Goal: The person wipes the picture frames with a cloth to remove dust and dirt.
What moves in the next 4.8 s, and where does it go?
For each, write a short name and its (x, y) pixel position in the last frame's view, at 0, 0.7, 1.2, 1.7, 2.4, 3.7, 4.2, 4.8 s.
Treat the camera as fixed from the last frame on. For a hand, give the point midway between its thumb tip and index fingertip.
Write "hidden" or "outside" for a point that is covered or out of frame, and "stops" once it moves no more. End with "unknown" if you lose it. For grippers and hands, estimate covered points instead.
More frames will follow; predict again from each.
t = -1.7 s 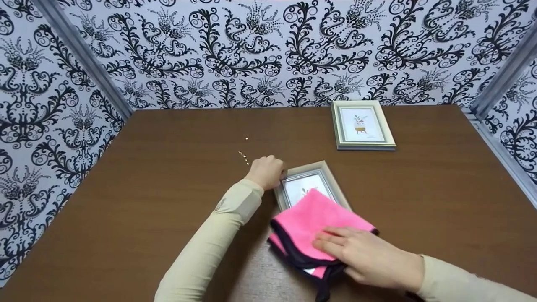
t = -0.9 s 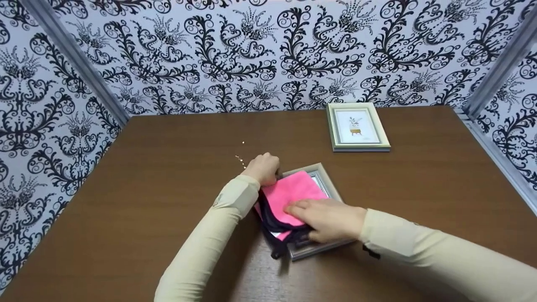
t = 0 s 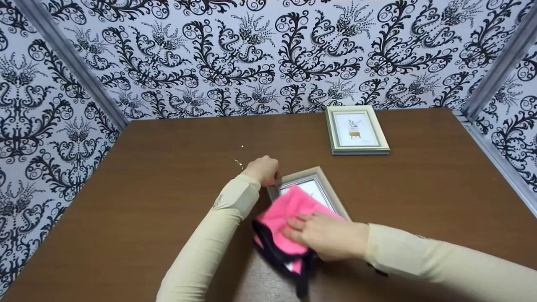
pink cloth with black trim: (295, 228) (287, 216) (288, 211) (292, 243) (288, 206) (288, 198) (300, 239) (312, 246)
right hand: (298, 240) (288, 221) (283, 221) (278, 264) (268, 231) (268, 225) (289, 276) (309, 258)

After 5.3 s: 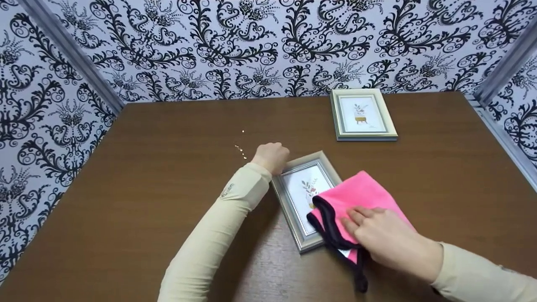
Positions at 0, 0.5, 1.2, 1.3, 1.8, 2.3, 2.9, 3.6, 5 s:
pink cloth with black trim: (358, 217) (332, 227) (359, 214) (362, 216) (319, 234) (346, 252) (370, 238) (338, 251) (393, 192)
left hand: (281, 164) (281, 163) (281, 164) (282, 164) (283, 164) (281, 163) (280, 166) (277, 167) (307, 211)
right hand: (352, 228) (328, 242) (360, 227) (358, 228) (317, 254) (348, 275) (366, 256) (350, 268) (411, 202)

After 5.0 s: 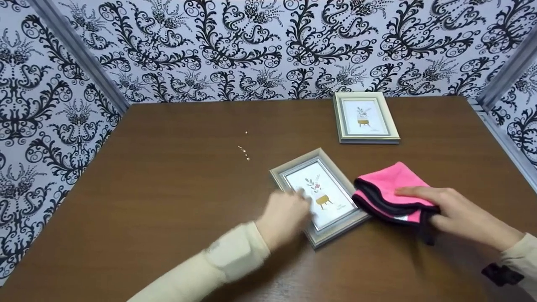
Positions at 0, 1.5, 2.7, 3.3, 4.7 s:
pink cloth with black trim: (394, 195) (300, 173) (297, 174) (315, 151) (312, 153)
gray-beige picture frame with plant print: (320, 196) (332, 206) stops
left hand: (309, 212) (302, 236) (302, 235) (302, 233) (303, 229)
right hand: (413, 204) (303, 180) (299, 190) (314, 162) (309, 165)

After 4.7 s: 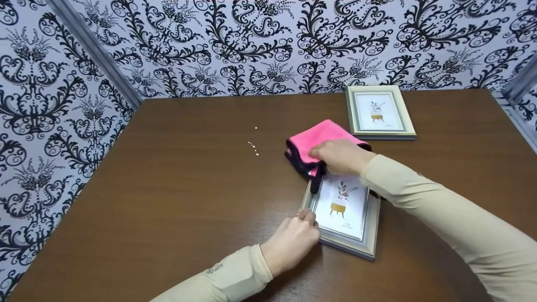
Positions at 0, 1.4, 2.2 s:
pink cloth with black trim: (323, 149) (341, 145) (356, 167)
gray-beige picture frame with plant print: (341, 204) (322, 176) (299, 125)
left hand: (312, 226) (295, 204) (284, 144)
right hand: (320, 161) (359, 144) (369, 166)

